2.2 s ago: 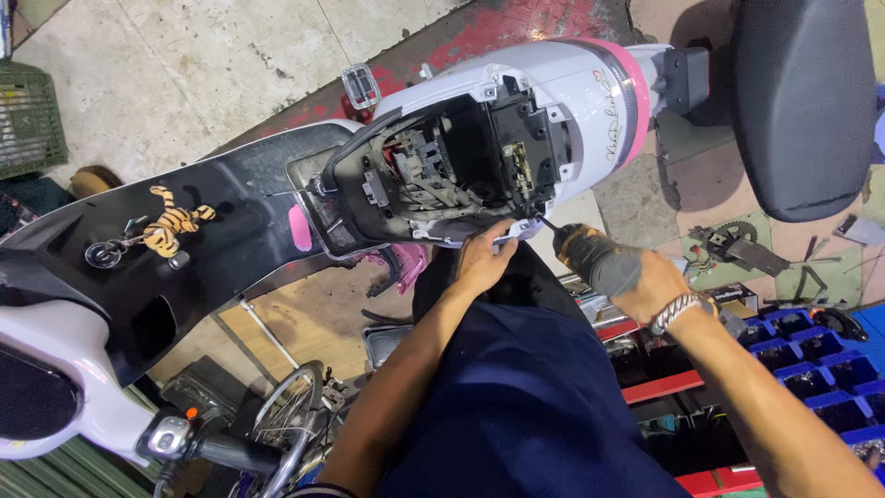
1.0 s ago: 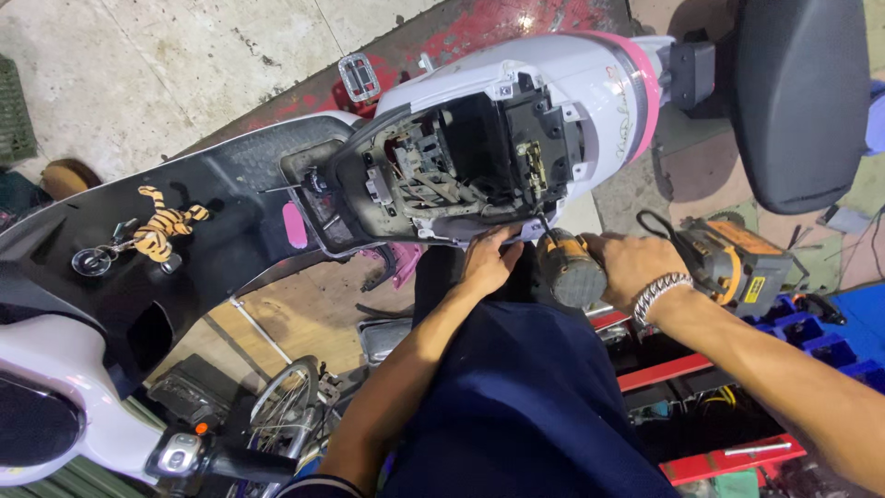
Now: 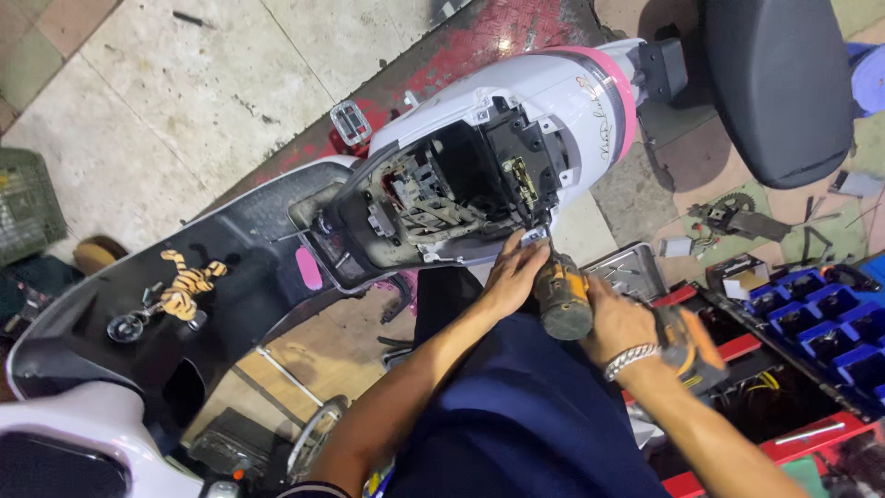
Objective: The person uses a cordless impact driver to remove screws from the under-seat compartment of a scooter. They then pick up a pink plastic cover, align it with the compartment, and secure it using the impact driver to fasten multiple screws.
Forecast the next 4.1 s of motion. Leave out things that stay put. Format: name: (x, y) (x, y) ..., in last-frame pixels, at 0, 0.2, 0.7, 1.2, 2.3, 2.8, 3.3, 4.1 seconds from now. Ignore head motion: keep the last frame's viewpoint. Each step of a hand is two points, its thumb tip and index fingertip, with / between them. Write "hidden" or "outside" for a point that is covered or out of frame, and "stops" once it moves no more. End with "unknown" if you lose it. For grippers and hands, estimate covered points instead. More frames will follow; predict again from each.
orange and black cordless impact driver: (570, 299) (549, 300) (549, 292) (551, 276) (561, 310) (695, 354) (701, 324) (714, 316)
left hand: (543, 251)/(545, 242) (534, 247)/(527, 232) (539, 237)/(544, 239) (530, 226)/(545, 239) (527, 254)/(547, 259) (727, 306)/(716, 292) (541, 222)/(525, 223) (589, 302)/(597, 291)
right hand: (578, 322)/(586, 275) (551, 331)/(573, 284) (544, 313)/(564, 281) (558, 294)/(571, 263) (582, 348)/(581, 293) (697, 406)/(675, 333) (705, 384)/(687, 309) (673, 339)/(664, 307)

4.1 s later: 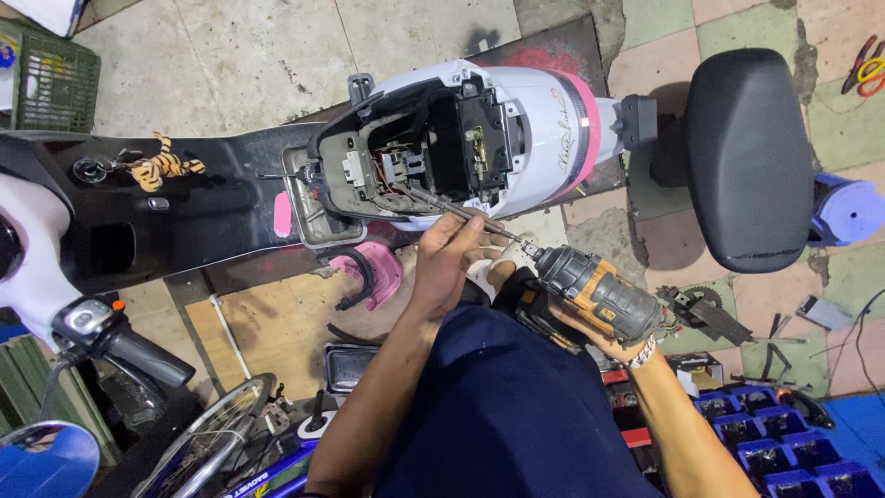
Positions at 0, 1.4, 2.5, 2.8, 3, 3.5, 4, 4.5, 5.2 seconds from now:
orange and black cordless impact driver: (597, 295) (409, 264) (345, 201) (353, 214) (353, 209) (357, 205) (367, 207) (405, 216) (635, 227)
long steel socket extension bar: (467, 216) (339, 225) (305, 185) (311, 195) (312, 189) (320, 184) (327, 184) (343, 201) (507, 185)
left hand: (476, 222)/(488, 219) (295, 189)/(307, 202) (282, 206)/(254, 204) (274, 209)/(252, 212) (270, 209)/(249, 211) (325, 205)/(322, 200) (314, 186)/(313, 180) (292, 191)/(295, 187) (446, 181)/(451, 173)
right hand: (557, 309)/(558, 278) (402, 275)/(393, 266) (327, 231)/(331, 224) (335, 238)/(339, 232) (337, 234)/(339, 228) (341, 229)/(343, 222) (350, 232)/(351, 226) (382, 245)/(384, 233) (622, 242)/(598, 231)

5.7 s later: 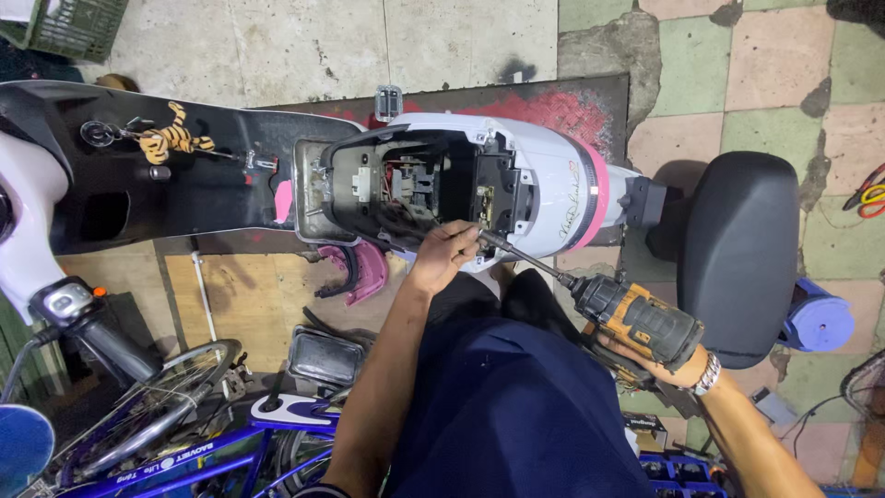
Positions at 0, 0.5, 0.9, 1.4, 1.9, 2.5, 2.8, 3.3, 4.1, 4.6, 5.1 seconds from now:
orange and black cordless impact driver: (640, 322) (613, 346) (566, 313) (543, 283) (543, 267) (549, 270) (602, 284) (618, 302) (589, 261) (559, 212) (559, 186)
long steel socket extension bar: (526, 257) (542, 269) (531, 249) (522, 235) (519, 228) (515, 229) (542, 220) (549, 227) (543, 202) (527, 179) (518, 171)
left hand: (473, 232)/(480, 231) (513, 240)/(516, 249) (519, 235)/(519, 231) (503, 241)/(503, 239) (501, 243)/(500, 243) (490, 239)/(497, 241) (499, 191)/(506, 196) (513, 188)/(521, 196) (522, 193)/(529, 190) (487, 189)/(477, 176) (493, 202)/(473, 188)
right hand: (620, 344)/(604, 328) (605, 367)/(602, 342) (566, 333)/(577, 307) (557, 313)/(567, 287) (561, 291)/(568, 273) (578, 295)/(587, 260) (603, 313)/(612, 296) (598, 326)/(604, 312) (587, 284)/(591, 280) (575, 239)/(599, 229) (579, 218)/(597, 199)

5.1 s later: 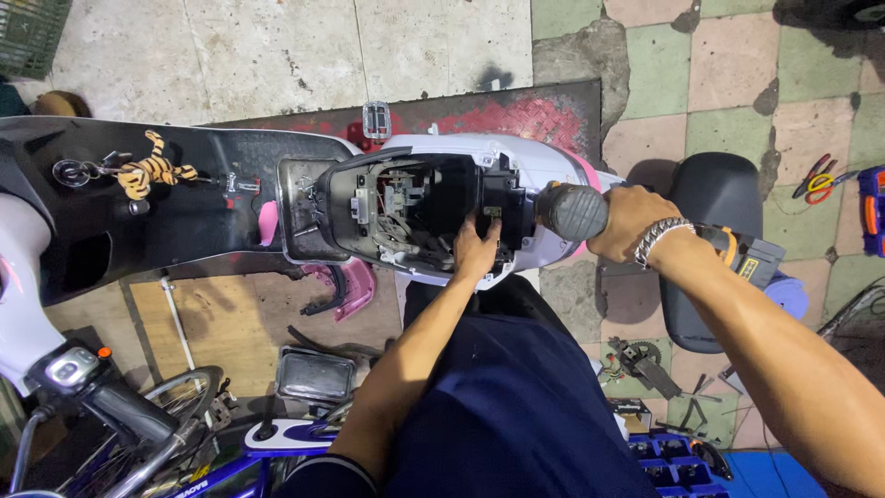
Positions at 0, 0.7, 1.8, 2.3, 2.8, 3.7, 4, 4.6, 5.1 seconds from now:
orange and black cordless impact driver: (575, 212) (608, 225) (529, 335) (518, 306) (533, 298) (541, 300) stops
long steel socket extension bar: (534, 198) (545, 203) (589, 312) (565, 287) (573, 286) hidden hidden hidden (570, 285)
left hand: (499, 221)/(476, 207) (495, 229)/(472, 217) (507, 356)/(508, 346) (488, 363)/(483, 354) (461, 360)/(459, 353) (342, 325)/(343, 326) (340, 375)/(333, 371) outside outside
right hand: (598, 242)/(611, 221) (641, 272)/(628, 226) (547, 328)/(548, 329) (528, 297)/(536, 297) (520, 306)/(534, 303) (388, 314)/(389, 311) (384, 315)/(385, 314) (345, 398)/(348, 397) (377, 390)/(379, 385)

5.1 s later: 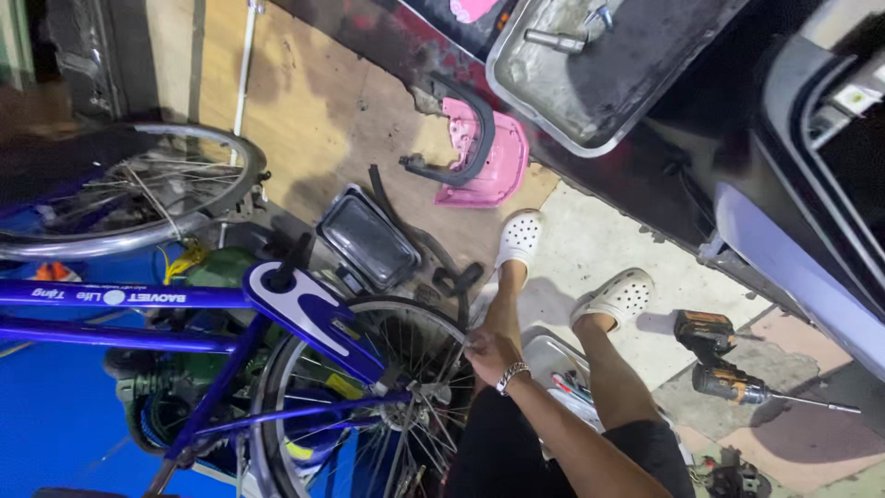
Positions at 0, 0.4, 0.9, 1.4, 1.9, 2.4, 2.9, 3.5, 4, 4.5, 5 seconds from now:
pink plastic cover: (487, 156) (487, 156) (487, 156) (487, 156) (496, 179) (547, 238) (608, 317) (724, 493) outside hidden outside
black curved grab handle: (480, 141) (480, 141) (480, 141) (488, 140) (463, 160) (511, 216) (490, 217) (665, 19) (795, 211) stops
right hand: (467, 351)/(469, 341) (465, 337)/(469, 326) (487, 295)/(489, 289) (524, 187)/(528, 177) (483, 220)/(484, 217) (529, 249)/(533, 258) (605, 359)/(611, 338) outside outside unknown

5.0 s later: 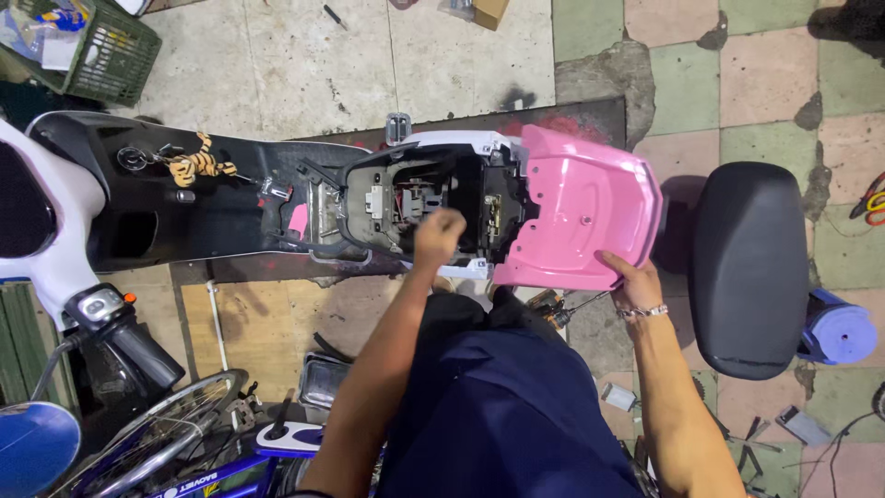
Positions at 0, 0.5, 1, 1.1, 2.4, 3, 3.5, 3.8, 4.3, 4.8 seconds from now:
pink plastic cover: (581, 212) (557, 200) (561, 206) (564, 206) (580, 224) (561, 207) stops
left hand: (464, 218)/(462, 213) (495, 256)/(485, 248) (501, 257)/(492, 250) (504, 261)/(494, 253) (537, 265)/(529, 231) (526, 253)/(516, 236) (517, 244)/(499, 224) (518, 260)/(506, 240) (518, 263)/(508, 249) (494, 260)/(477, 241)
right hand: (606, 255)/(608, 242) (578, 240)/(579, 227) (585, 244)/(588, 232) (589, 242)/(593, 229) (655, 228)/(647, 210) (597, 229)/(605, 214) (593, 228)/(602, 217) (586, 248)/(588, 241) (586, 247)/(589, 240) (602, 232)/(655, 214)

